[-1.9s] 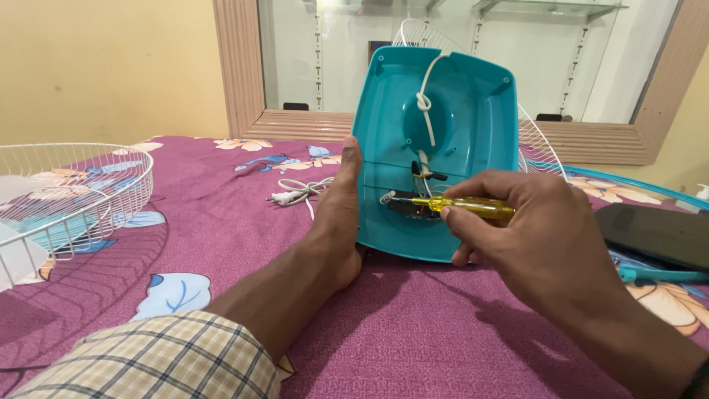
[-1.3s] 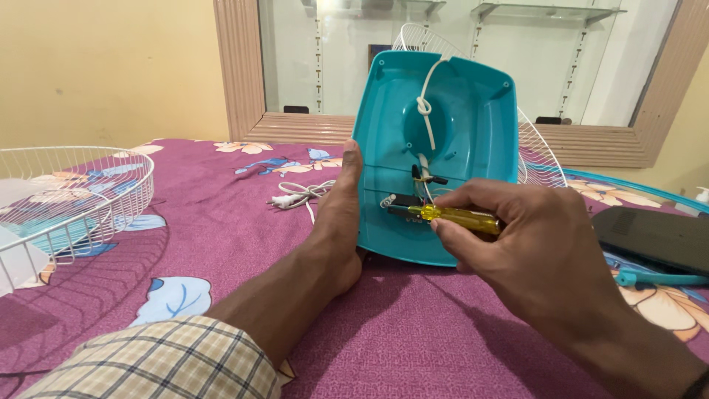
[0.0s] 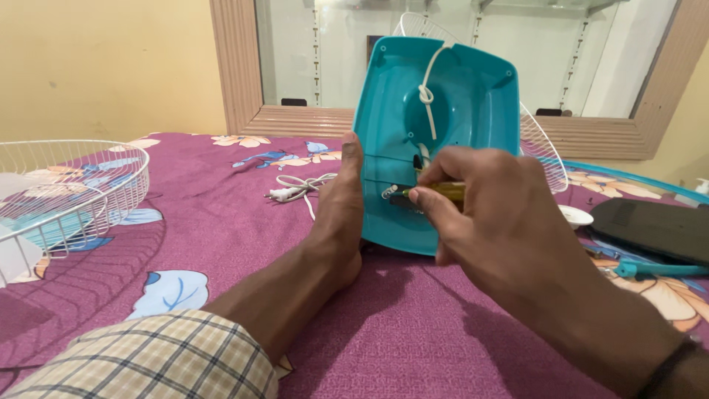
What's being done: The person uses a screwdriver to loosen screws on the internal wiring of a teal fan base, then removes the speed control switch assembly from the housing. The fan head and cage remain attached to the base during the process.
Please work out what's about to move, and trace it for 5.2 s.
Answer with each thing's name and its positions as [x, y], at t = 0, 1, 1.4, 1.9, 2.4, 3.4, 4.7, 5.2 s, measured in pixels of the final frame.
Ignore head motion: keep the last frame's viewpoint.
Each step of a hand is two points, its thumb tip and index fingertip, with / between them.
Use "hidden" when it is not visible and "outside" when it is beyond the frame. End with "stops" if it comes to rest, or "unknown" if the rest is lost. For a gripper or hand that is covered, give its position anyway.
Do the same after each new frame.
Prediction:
yellow-handled screwdriver: [436, 194] [461, 192] [456, 193] [454, 196] [451, 202] [435, 193] [457, 193] [447, 200]
right hand: [418, 195]/[421, 198] [454, 184]/[454, 200] [451, 184]/[451, 205] [444, 195]/[437, 195] [439, 203]/[440, 197] [427, 205]/[419, 201] [451, 185]/[457, 215] [434, 195]/[440, 207]

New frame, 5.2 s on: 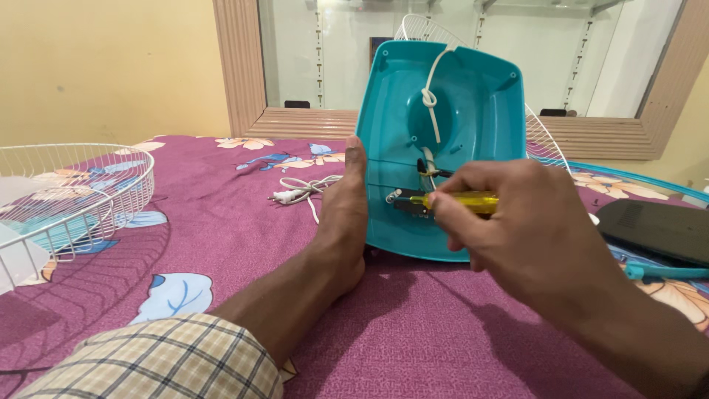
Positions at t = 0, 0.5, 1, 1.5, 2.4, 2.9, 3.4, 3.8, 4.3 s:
yellow-handled screwdriver: [448, 202] [438, 208] [463, 186] [461, 194] [458, 196] [456, 200] [443, 206] [437, 213] [463, 196]
right hand: [434, 197]/[441, 209] [427, 219]/[415, 203] [461, 200]/[454, 188] [462, 182]/[460, 208] [456, 186]/[450, 214] [450, 190]/[450, 215] [432, 209]/[432, 207] [435, 233]/[423, 211] [459, 193]/[461, 208]

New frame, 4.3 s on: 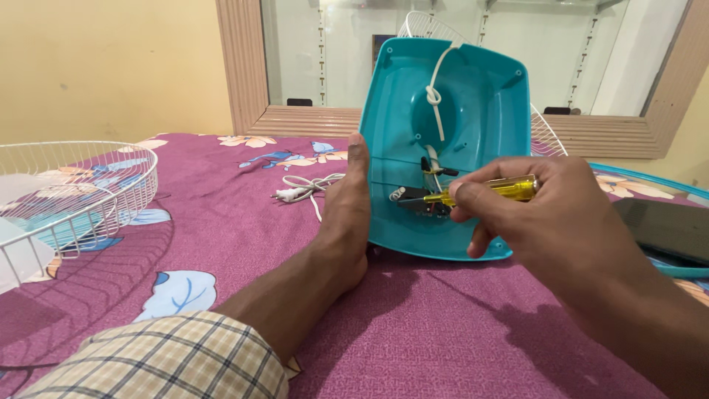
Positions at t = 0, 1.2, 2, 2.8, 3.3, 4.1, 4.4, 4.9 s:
yellow-handled screwdriver: [465, 194] [434, 208] [459, 198] [460, 192] [448, 194] [448, 211] [456, 198] [468, 186]
right hand: [461, 191]/[464, 205] [416, 214]/[424, 204] [448, 199]/[444, 194] [451, 178]/[451, 198] [424, 185]/[426, 197] [437, 231]/[415, 224] [437, 210]/[418, 192] [450, 184]/[458, 201]

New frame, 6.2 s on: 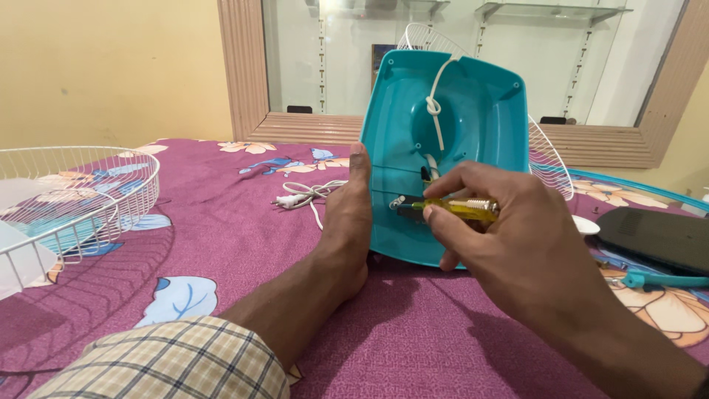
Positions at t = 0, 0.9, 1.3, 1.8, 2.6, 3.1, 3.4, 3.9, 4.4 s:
yellow-handled screwdriver: [448, 207] [478, 182] [467, 195] [465, 197] [448, 223] [453, 206] [451, 206] [453, 212] [449, 214]
right hand: [423, 212]/[423, 205] [459, 192]/[457, 180] [444, 196]/[455, 203] [441, 204]/[448, 204] [435, 237]/[412, 227] [437, 218]/[423, 204] [432, 217]/[418, 204] [422, 220]/[423, 220] [420, 213]/[439, 207]

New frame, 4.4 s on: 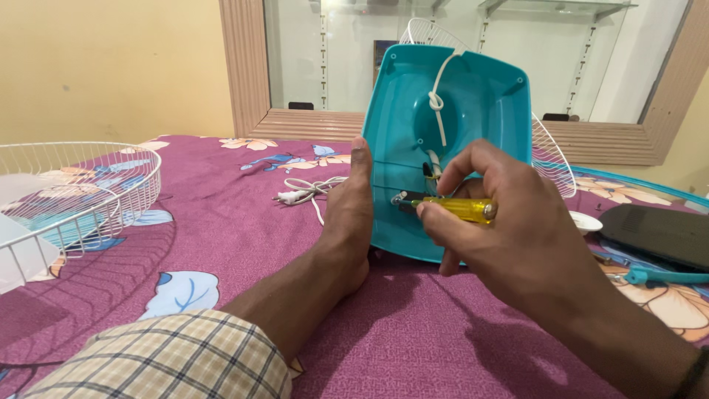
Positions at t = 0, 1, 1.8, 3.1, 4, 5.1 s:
yellow-handled screwdriver: [451, 207] [468, 171] [431, 273] stops
teal fan base with attached head and cage: [448, 154] [447, 153] [441, 153] [446, 154] [446, 154] [421, 153]
small metal screw: hidden [396, 194] [396, 194] hidden [407, 192] [494, 185]
left hand: [356, 143]/[392, 174] [357, 143]/[388, 168] [348, 139]/[377, 160] [352, 144]/[383, 172] [351, 141]/[382, 171] [373, 169]/[369, 105]
right hand: [422, 207]/[440, 200] [480, 180]/[473, 162] [441, 277]/[440, 271] [392, 200]/[404, 204] [413, 196]/[411, 192] [499, 193]/[495, 187]

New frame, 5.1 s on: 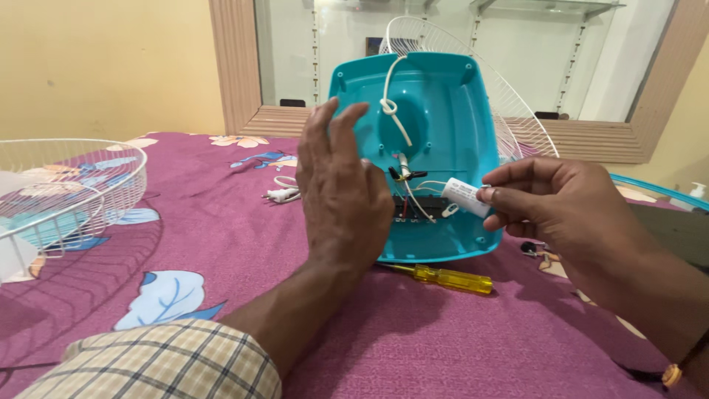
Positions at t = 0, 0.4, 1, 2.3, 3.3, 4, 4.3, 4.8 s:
black speed switch assembly with wired capacitor: [414, 208] [414, 208] [414, 208] [414, 208] [414, 208] [407, 199] [413, 185] [455, 133]
small metal screw: [484, 186] [512, 195] [567, 235] [539, 221] hidden hidden hidden hidden
left hand: [364, 171]/[360, 107] [410, 183]/[413, 135] [547, 225]/[566, 176] [462, 140]/[462, 96] [336, 124]/[335, 146] [341, 123]/[344, 149] [346, 139]/[341, 148] [349, 146]/[339, 147]
right hand: [489, 195]/[485, 188] [520, 197]/[518, 198] [575, 240]/[577, 234] [544, 220]/[543, 227] [405, 228]/[411, 167] [421, 224]/[433, 187] [429, 209]/[442, 179] [480, 148]/[473, 150]

